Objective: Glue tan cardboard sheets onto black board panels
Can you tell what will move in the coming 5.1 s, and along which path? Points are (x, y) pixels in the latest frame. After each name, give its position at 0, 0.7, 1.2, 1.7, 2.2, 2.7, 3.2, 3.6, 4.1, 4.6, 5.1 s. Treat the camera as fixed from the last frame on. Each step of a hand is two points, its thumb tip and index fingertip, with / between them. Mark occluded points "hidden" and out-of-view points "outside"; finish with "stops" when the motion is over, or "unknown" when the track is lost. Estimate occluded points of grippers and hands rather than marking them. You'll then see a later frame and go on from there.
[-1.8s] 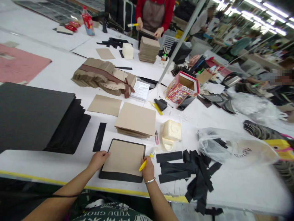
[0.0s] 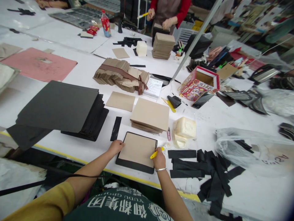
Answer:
yellow-handled glue brush: (157, 152) (147, 152) (159, 169) (153, 148) (149, 141) (181, 161) (176, 161) (173, 164) (165, 154) (158, 143) (158, 143)
black fabric strip: (186, 165) (186, 165) (186, 165) (186, 165) (186, 165) (186, 165) (186, 165) (178, 162) (143, 148) (141, 139) (141, 139)
left hand: (125, 144)/(122, 148) (136, 154)/(139, 144) (121, 145)/(121, 140) (134, 162)/(140, 154) (134, 162)/(139, 154) (135, 162)/(140, 155) (134, 161)/(140, 155) (142, 162)/(145, 146) (133, 146)/(130, 148) (130, 134)/(127, 138) (131, 133)/(127, 138)
right hand: (155, 153)/(156, 151) (146, 155)/(144, 151) (157, 170)/(155, 164) (153, 146)/(149, 144) (147, 138)/(146, 140) (178, 158)/(177, 154) (176, 160)/(174, 159) (166, 160)/(168, 159) (160, 149)/(163, 149) (154, 140)/(156, 140) (155, 140)/(156, 140)

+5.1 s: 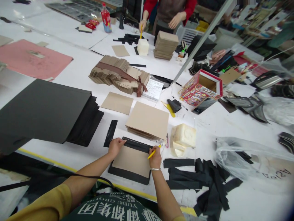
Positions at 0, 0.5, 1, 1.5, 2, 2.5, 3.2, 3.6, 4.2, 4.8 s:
yellow-handled glue brush: (154, 152) (154, 152) (148, 155) (149, 163) (134, 157) (138, 174) (154, 172) (152, 146) (148, 104) (178, 121)
black board panel: (42, 110) (42, 110) (42, 110) (42, 110) (34, 108) (89, 154) (132, 161) stops
left hand: (126, 140)/(121, 145) (127, 141)/(122, 145) (136, 156)/(140, 148) (87, 159)/(92, 153) outside (41, 165)/(47, 155) (115, 161)/(113, 160) (133, 157)/(137, 149) (154, 151)/(158, 133) (153, 144)/(158, 135)
right hand: (151, 149)/(152, 148) (151, 150)/(152, 148) (147, 154)/(147, 150) (146, 161)/(149, 155) (127, 158)/(130, 152) (131, 173)/(134, 167) (150, 169)/(151, 168) unknown

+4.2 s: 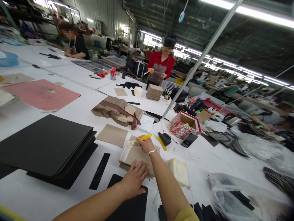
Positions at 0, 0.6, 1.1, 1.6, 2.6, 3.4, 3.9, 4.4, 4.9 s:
yellow-handled glue brush: (142, 139) (167, 157) (183, 216) (177, 217) (167, 218) outside (148, 219) (147, 216) (146, 217)
tan cardboard sheet: (139, 155) (139, 155) (139, 155) (139, 155) (135, 168) (124, 217) (122, 207) (122, 205) (121, 205)
left hand: (147, 192)/(150, 170) (145, 183)/(150, 172) (143, 175)/(144, 169) (143, 177)/(144, 173) (130, 198)/(129, 191) (101, 215)/outside (101, 205)/(94, 217) (102, 202)/(94, 214) (104, 201)/(96, 213)
right hand: (138, 139)/(137, 141) (164, 156)/(163, 154) (176, 206)/(171, 199) unknown

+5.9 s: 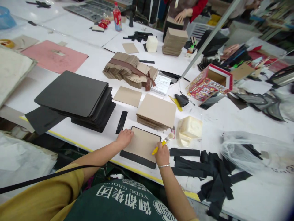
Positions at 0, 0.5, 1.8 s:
yellow-handled glue brush: (160, 146) (155, 153) (188, 163)
left hand: (132, 140)/(132, 137) (141, 153)/(144, 143) (148, 166)/(156, 168)
right hand: (158, 148)/(158, 145) (152, 150)/(153, 146) (185, 160)/(184, 156)

